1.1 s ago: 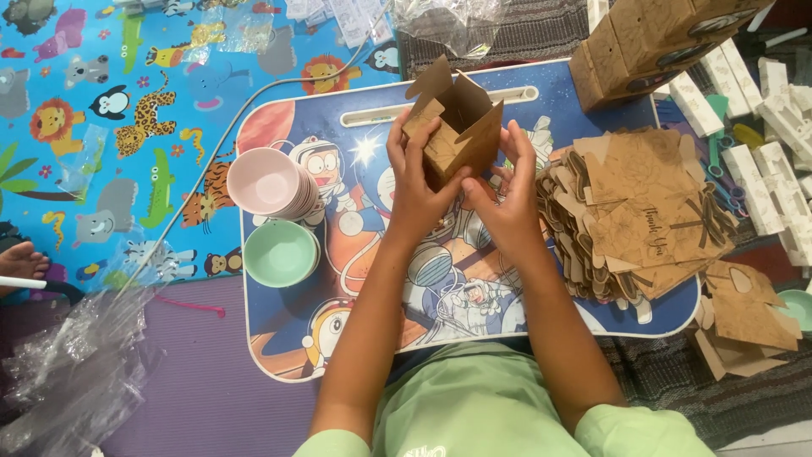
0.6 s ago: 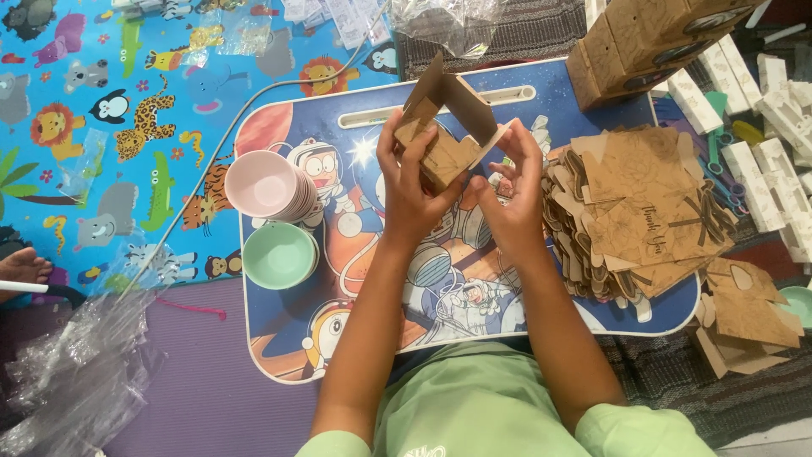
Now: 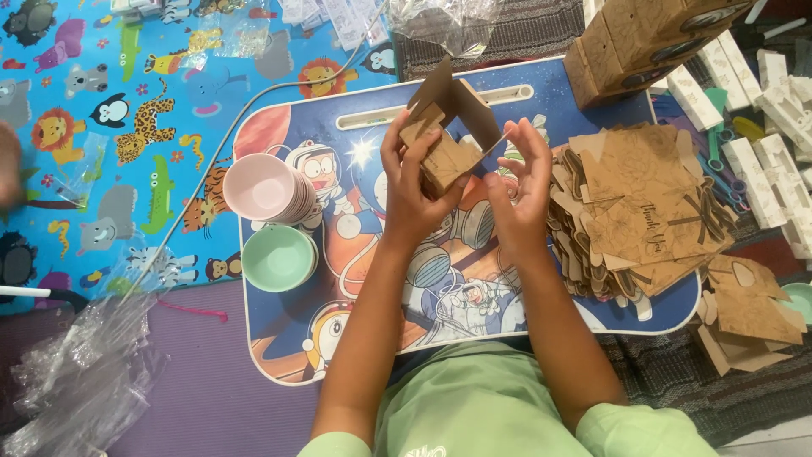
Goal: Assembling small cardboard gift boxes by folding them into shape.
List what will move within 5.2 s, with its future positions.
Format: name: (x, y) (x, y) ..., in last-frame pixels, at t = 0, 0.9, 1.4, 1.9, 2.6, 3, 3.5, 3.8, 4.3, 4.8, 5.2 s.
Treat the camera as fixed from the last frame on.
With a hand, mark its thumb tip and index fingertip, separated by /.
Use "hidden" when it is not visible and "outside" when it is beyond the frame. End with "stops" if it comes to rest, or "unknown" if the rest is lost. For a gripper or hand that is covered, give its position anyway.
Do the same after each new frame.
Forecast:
partly folded brown cardboard gift box: (452, 129) (466, 141) (467, 142) (470, 140) (469, 140) (469, 142) (471, 144) (477, 146) (479, 148) (485, 151) (485, 150)
left hand: (474, 176)/(438, 131) (481, 189)/(455, 138) (479, 188)/(453, 137) (479, 186)/(454, 138) (476, 192)/(454, 137) (475, 193)/(453, 139) (478, 197)/(457, 141) (481, 201)/(460, 144) (484, 202)/(464, 145) (486, 203)/(468, 148) (486, 205)/(469, 152)
right hand: (487, 179)/(527, 125) (503, 168)/(518, 158) (504, 169)/(513, 146) (485, 178)/(511, 133) (489, 173)/(508, 135) (497, 170)/(506, 140) (496, 166)/(509, 141) (491, 167)/(507, 142) (489, 168)/(503, 145) (489, 164)/(510, 157) (478, 169)/(505, 161)

